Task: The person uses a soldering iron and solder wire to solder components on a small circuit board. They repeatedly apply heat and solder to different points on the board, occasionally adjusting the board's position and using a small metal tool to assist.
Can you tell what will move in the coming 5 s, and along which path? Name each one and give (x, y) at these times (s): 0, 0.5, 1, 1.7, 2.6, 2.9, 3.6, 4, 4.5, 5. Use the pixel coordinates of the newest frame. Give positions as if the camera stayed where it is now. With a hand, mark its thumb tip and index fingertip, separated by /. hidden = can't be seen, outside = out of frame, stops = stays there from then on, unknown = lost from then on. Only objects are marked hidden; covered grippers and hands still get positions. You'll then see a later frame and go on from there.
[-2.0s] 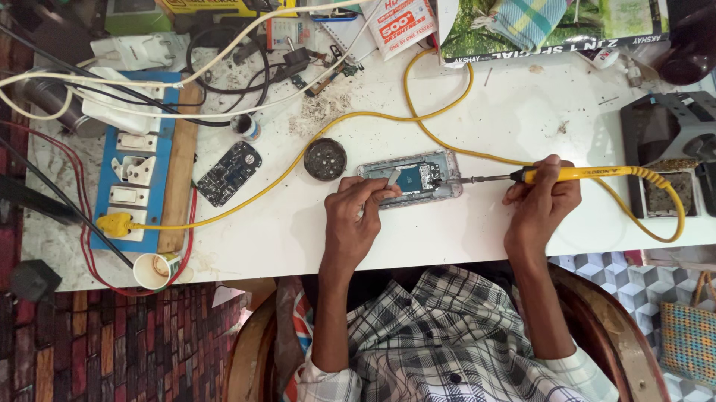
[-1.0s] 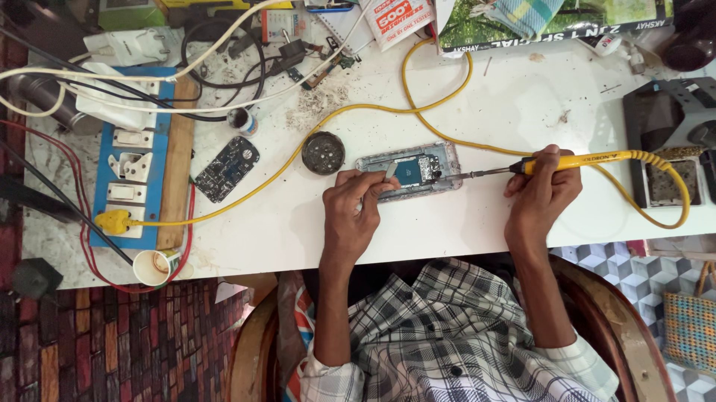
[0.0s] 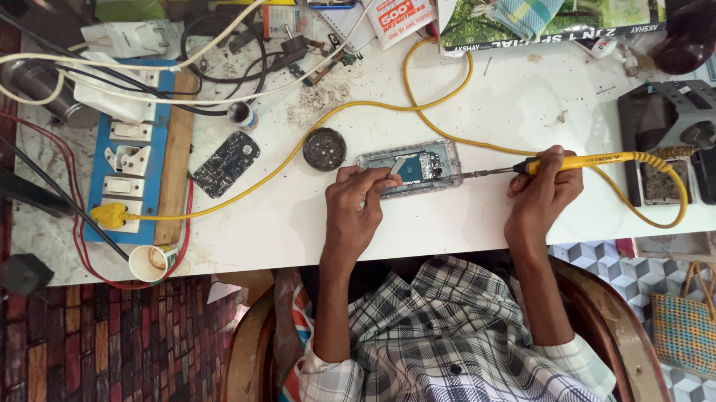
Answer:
left hand: (380, 179)/(392, 174) (376, 181)/(388, 174) (378, 178)/(390, 173) (376, 176)/(391, 170) (385, 177)/(393, 172) (396, 180)/(404, 174) (394, 174)/(401, 169) (385, 184)/(400, 176) (392, 188)/(396, 190) (392, 192)/(409, 183)

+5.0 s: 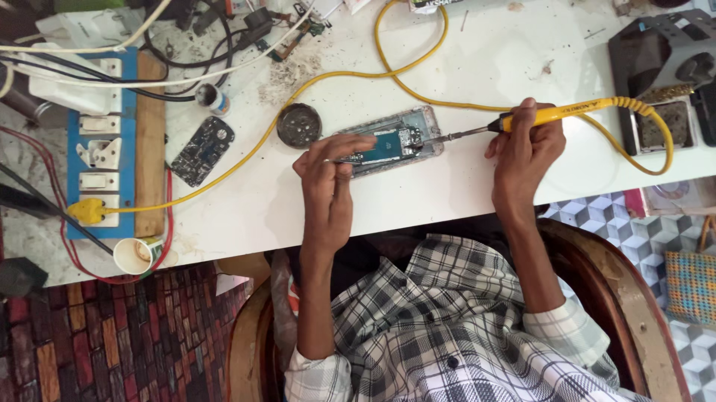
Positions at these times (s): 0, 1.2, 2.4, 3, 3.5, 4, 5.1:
yellow soldering iron: (526, 119) (523, 133) (560, 116) (586, 113) (584, 109) (593, 101) (587, 94)
metal tweezers: (338, 162) (355, 135) hidden (359, 167) (335, 115) (202, 145) (201, 136)
blue L-shaped circuit board: (387, 146) (390, 148) (393, 150) (385, 150) (350, 96) stops
dark rounded circuit board: (202, 151) (202, 151) (202, 151) (202, 151) (202, 151) (201, 137) (220, 129)
left hand: (352, 156)/(371, 145) (361, 133)/(383, 135) (364, 167)/(369, 150) (367, 169)/(360, 166) (338, 117)/(328, 113) (219, 140)/(199, 138) (212, 139)/(196, 139)
right hand: (533, 102)/(517, 118) (526, 112)/(517, 125) (575, 97)/(556, 115) (611, 89)/(570, 123) (606, 84)/(573, 107) (618, 76)/(581, 100) (605, 75)/(574, 95)

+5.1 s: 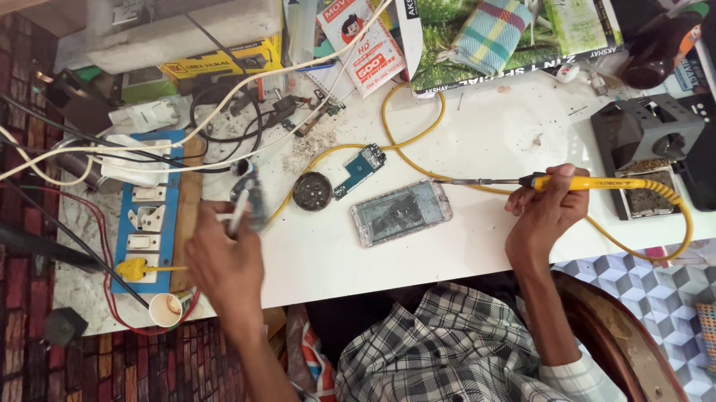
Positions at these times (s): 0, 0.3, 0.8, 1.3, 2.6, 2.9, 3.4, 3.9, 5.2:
yellow soldering iron: (559, 182) (552, 184) (551, 187) (546, 187) (551, 200) (549, 200) (559, 200) (602, 221) (577, 277)
metal tweezers: (237, 214) (355, 260) (381, 261) (388, 287) (354, 248) (334, 239) (300, 225) (325, 246) (377, 328)
dark rounded circuit board: (251, 201) (352, 222) (386, 218) (390, 223) (393, 222) (388, 227) stops
round dark metal tin: (312, 191) (312, 191) (312, 191) (312, 191) (312, 191) (312, 191) (311, 193) (341, 200) (417, 251)
left hand: (246, 217)/(233, 216) (344, 228)/(352, 236) (380, 227)/(388, 231) (393, 258)/(388, 242) (394, 245)/(370, 200) (366, 252)/(354, 206) (334, 215)/(287, 211) (358, 221)/(308, 195) (418, 281)/(370, 247)
right hand: (571, 169)/(549, 181) (562, 170)/(543, 183) (559, 172)/(542, 184) (554, 169)/(538, 186) (562, 184)/(540, 193) (559, 185)/(538, 196) (569, 183)/(547, 196) (623, 209)/(582, 217) (588, 287)/(559, 281)

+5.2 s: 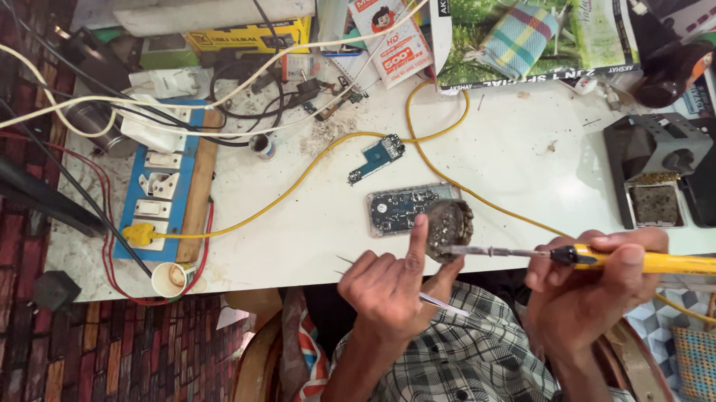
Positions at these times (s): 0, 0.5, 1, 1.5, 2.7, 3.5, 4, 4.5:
yellow soldering iron: (610, 260) (607, 302) (604, 291) (603, 266) (578, 281) (570, 205) (567, 197) (565, 194)
metal tweezers: (414, 295) (406, 295) (412, 291) (412, 298) (408, 296) (330, 243) (371, 207) (375, 199)
round dark metal tin: (449, 229) (428, 227) (436, 228) (439, 237) (426, 236) (328, 207) stops
left hand: (455, 253)/(415, 213) (437, 244)/(400, 222) (437, 243)/(413, 221) (444, 251)/(415, 230) (442, 254)/(402, 232) (355, 230)/(309, 215) (377, 206)/(393, 192) (371, 192)/(378, 188)
right hand: (623, 268)/(588, 266) (603, 280)/(620, 287) (614, 303)/(619, 275) (624, 277)/(602, 256) (590, 302)/(579, 274) (586, 195)/(559, 202) (583, 186)/(561, 193) (582, 181)/(559, 191)

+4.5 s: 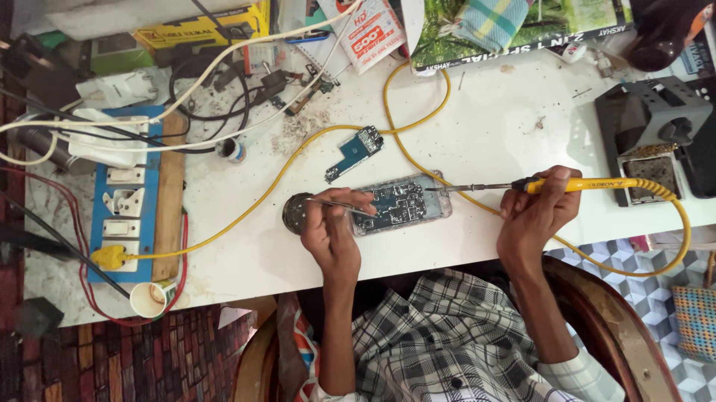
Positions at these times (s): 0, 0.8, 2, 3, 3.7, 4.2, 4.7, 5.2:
yellow soldering iron: (550, 185) (544, 187) (535, 208) (541, 209) (541, 195) (543, 197) stops
metal tweezers: (345, 208) (344, 212) (347, 219) (365, 228) (350, 198) (354, 196) (361, 202) (360, 209)
left hand: (339, 202)/(347, 195) (352, 211)/(358, 204) (360, 211)/(364, 199) (381, 222)/(381, 217) (350, 195)/(358, 189) (352, 190)/(361, 183) (362, 199)/(373, 192) (365, 208)/(377, 196)
right hand: (568, 171)/(544, 182) (557, 172)/(541, 181) (544, 192)/(532, 203) (553, 192)/(537, 204) (551, 177)/(537, 195) (553, 178)/(539, 195) (556, 180)/(541, 196) (554, 184)/(540, 195)

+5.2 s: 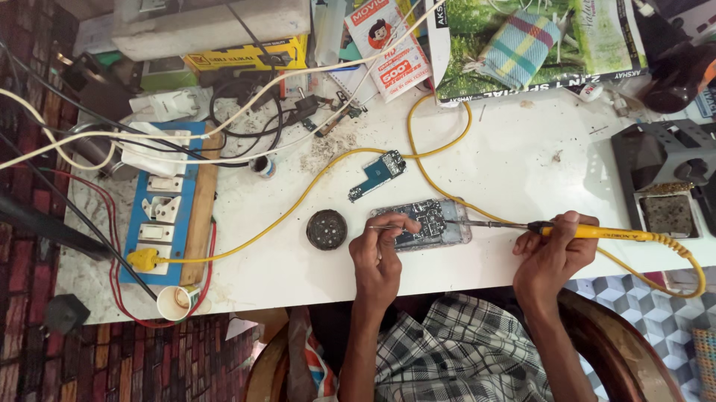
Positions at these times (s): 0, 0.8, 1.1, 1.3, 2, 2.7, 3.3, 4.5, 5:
right hand: (572, 215)/(559, 225) (568, 213)/(557, 228) (563, 208)/(553, 224) (562, 207)/(554, 222) (567, 207)/(553, 224) (560, 208)/(548, 224) (567, 209)/(550, 228) (570, 213)/(551, 226) (563, 213)/(548, 223)

